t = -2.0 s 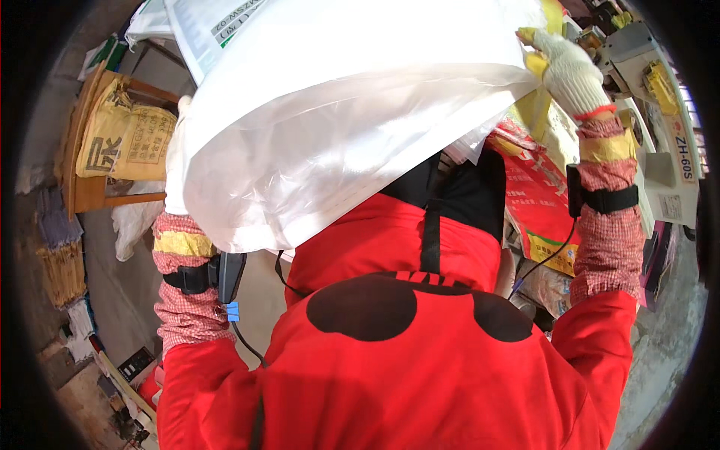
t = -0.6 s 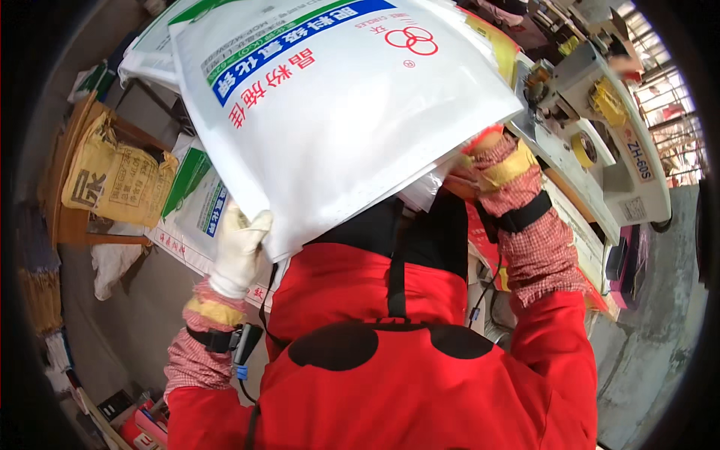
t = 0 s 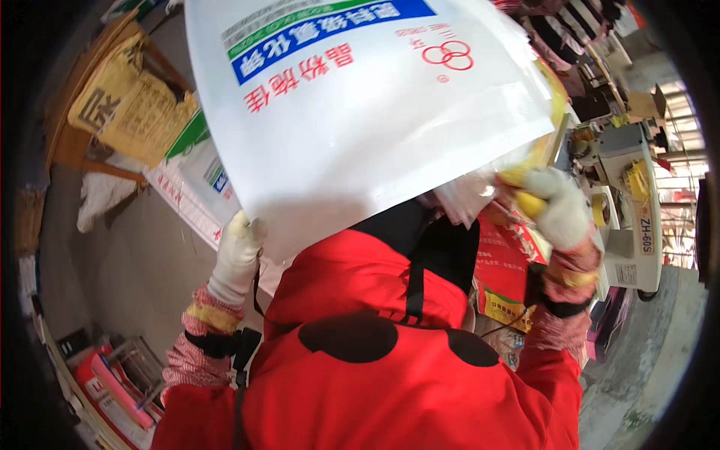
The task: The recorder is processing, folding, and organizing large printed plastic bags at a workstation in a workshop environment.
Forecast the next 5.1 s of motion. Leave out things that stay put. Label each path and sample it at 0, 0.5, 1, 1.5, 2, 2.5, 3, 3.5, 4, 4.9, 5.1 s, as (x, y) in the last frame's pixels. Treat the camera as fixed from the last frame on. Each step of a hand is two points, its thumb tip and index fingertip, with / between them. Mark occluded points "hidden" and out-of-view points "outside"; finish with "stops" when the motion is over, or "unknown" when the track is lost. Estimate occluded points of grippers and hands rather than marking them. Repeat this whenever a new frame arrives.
white printed plastic bag: (354, 79) (339, 83) (233, 158) (242, 162) (249, 158) stops
left hand: (258, 222)/(277, 201) (281, 222)/(286, 230) (267, 276)/(270, 271) (252, 258)/(256, 259) (234, 239)/(232, 237) (238, 228)/(234, 227) (216, 225)/(237, 223) (221, 225)/(243, 223) (232, 236)/(258, 241) (234, 233)/(267, 231) (240, 231)/(267, 227)
right hand: (519, 192)/(512, 174) (517, 140)/(516, 123) (381, 175)/(370, 162) (352, 152)/(355, 133) (377, 193)/(374, 171) (397, 193)/(389, 178) (395, 187)/(389, 174) stops

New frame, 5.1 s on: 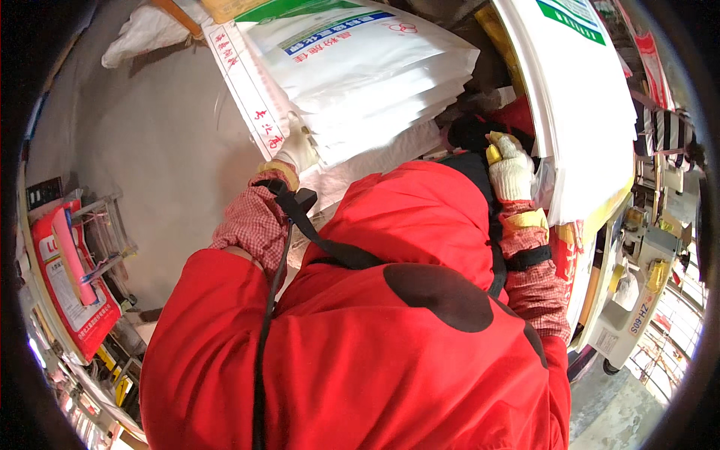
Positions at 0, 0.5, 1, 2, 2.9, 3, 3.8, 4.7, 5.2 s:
white printed plastic bag: (574, 54) (574, 54) (574, 54) (574, 54) (574, 54) (574, 54) (579, 40) (573, 41) (555, 61)
left hand: (292, 112)/(322, 121) (280, 116)/(306, 119) (291, 128)/(318, 136) (285, 137)/(293, 141) (580, 137)/(586, 125) (571, 142)/(583, 132) (595, 102)/(584, 99) (530, 125)/(530, 144) (637, 116)/(643, 122)
right hand: (490, 146)/(491, 134) (490, 147)/(490, 134) (495, 151)/(495, 137) (488, 149)/(487, 139) (524, 199)/(522, 176) (538, 199)/(537, 180) (585, 128)/(575, 137) (613, 111)/(591, 102) (629, 102)/(624, 102)

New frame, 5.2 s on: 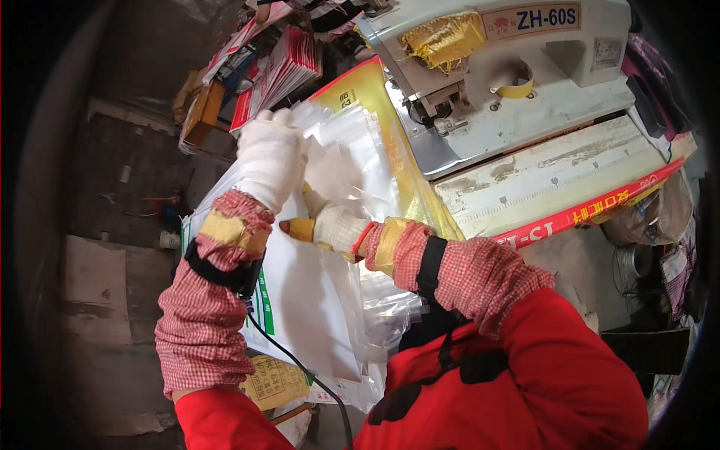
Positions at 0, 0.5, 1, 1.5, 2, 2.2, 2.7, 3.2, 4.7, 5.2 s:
white printed plastic bag: (304, 287) (303, 290) (307, 303) (304, 291) (314, 243) (316, 252) (334, 268) (352, 285) (377, 210) (359, 235)
left hand: (295, 154)/(293, 138) (299, 173)/(303, 167) (324, 180)/(326, 168) (265, 147)/(268, 140) (256, 63)/(258, 58) (261, 69)/(261, 69) (300, 72)/(288, 77) (324, 86)/(321, 83) (355, 66)/(347, 60) (466, 183)/(468, 149)
right hand: (280, 227)/(293, 180) (297, 257)/(292, 223) (287, 271)/(285, 230) (294, 260)/(291, 236) (373, 324)/(359, 309) (425, 231)/(428, 197) (393, 253)/(396, 231) (362, 249)/(368, 242) (435, 191)/(429, 192) (424, 150)/(418, 146)

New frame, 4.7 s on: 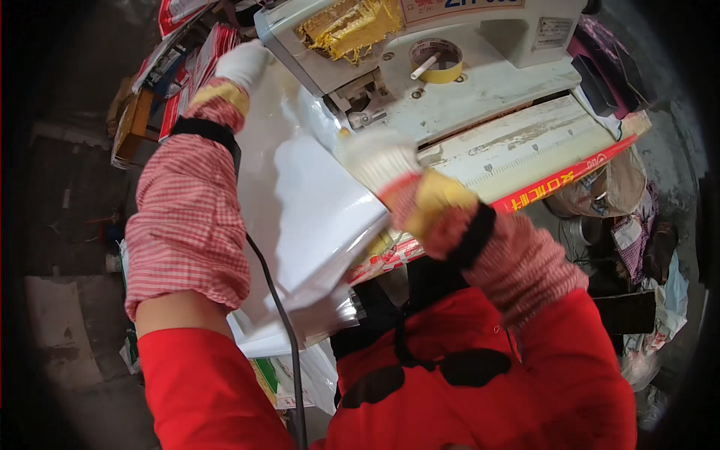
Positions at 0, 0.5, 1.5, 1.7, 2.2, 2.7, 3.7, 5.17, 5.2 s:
white printed plastic bag: (298, 214) (282, 248) (285, 213) (291, 215) (274, 132) (312, 148) (258, 121) (152, 222) (152, 221)
left hand: (269, 61)/(261, 55) (382, 184)/(384, 145) (382, 374)/(375, 367) (399, 367)/(392, 358) (299, 300)/(275, 277) (290, 256)/(263, 236) (338, 271)/(350, 234) (153, 293)/(112, 276) (164, 286)/(125, 269)
right hand: (355, 189)/(349, 191) (342, 145)/(336, 141) (356, 265)/(354, 262) (359, 209)/(350, 193) (362, 150)/(374, 144) (374, 126)/(388, 138) (344, 148)/(332, 160) (268, 215)/(258, 208) (289, 201)/(275, 195)

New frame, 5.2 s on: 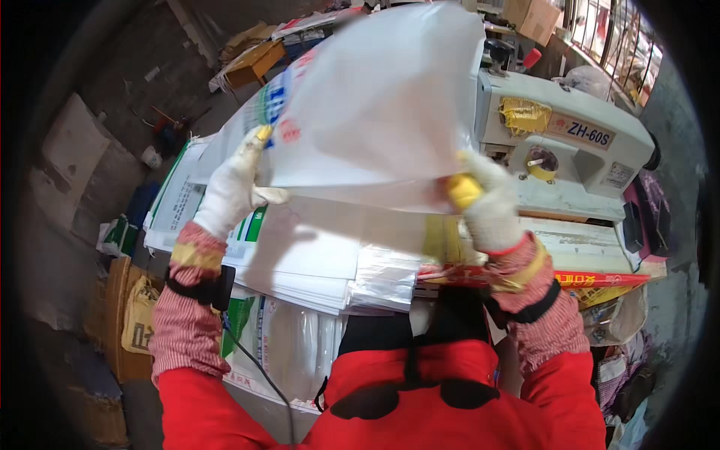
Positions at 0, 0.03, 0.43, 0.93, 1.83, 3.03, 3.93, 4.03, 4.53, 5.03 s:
white printed plastic bag: (354, 118) (351, 119) (356, 121) (301, 241) (280, 259) (177, 346) (243, 333) (245, 331) (285, 367) (285, 367)
left hand: (269, 168)/(258, 121) (272, 175)/(265, 131) (207, 122)/(213, 108) (207, 286)/(202, 272) (281, 340)/(300, 332) (211, 412)/(215, 415) (293, 389)/(298, 392) (295, 391)/(298, 392) (289, 392)/(286, 394) (373, 250)/(369, 233)
right hand: (442, 175)/(437, 168) (466, 175)/(461, 167) (470, 176)/(468, 163) (398, 275)/(392, 264) (398, 145)/(404, 128) (241, 266)/(242, 262) (331, 303)/(330, 295) (326, 309)/(325, 300) (351, 355)/(341, 346) (417, 240)/(410, 236)

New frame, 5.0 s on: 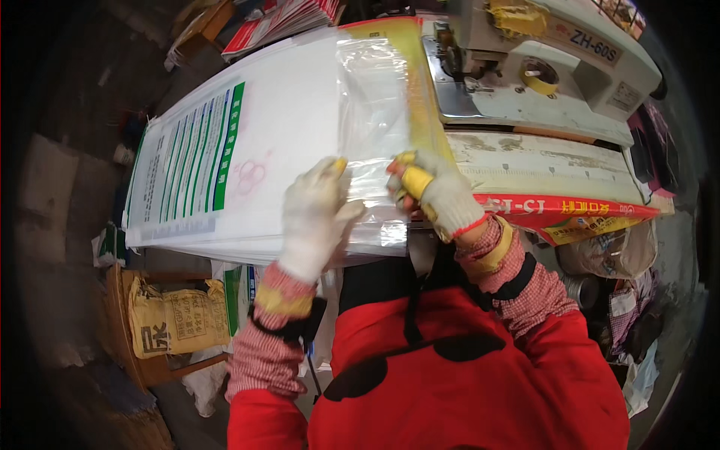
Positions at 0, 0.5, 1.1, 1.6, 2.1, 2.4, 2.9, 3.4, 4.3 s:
white printed plastic bag: (253, 152) (253, 156) (252, 161) (247, 176) (266, 231) (254, 210) (266, 151) (287, 170) (329, 221)
left hand: (350, 193)/(341, 174) (343, 211)/(344, 204) (231, 143)/(228, 148) (328, 345)/(336, 338) (342, 63)/(355, 55) (301, 58)/(314, 43) outside outside (400, 47)/(397, 39)
right hand: (400, 172)/(391, 169) (389, 122)/(380, 139) (404, 148)/(406, 138) (356, 77)/(355, 85) (271, 141)/(266, 134) (277, 153)/(264, 145) (305, 236)/(300, 217) (460, 139)/(472, 127) (429, 188)/(429, 183)

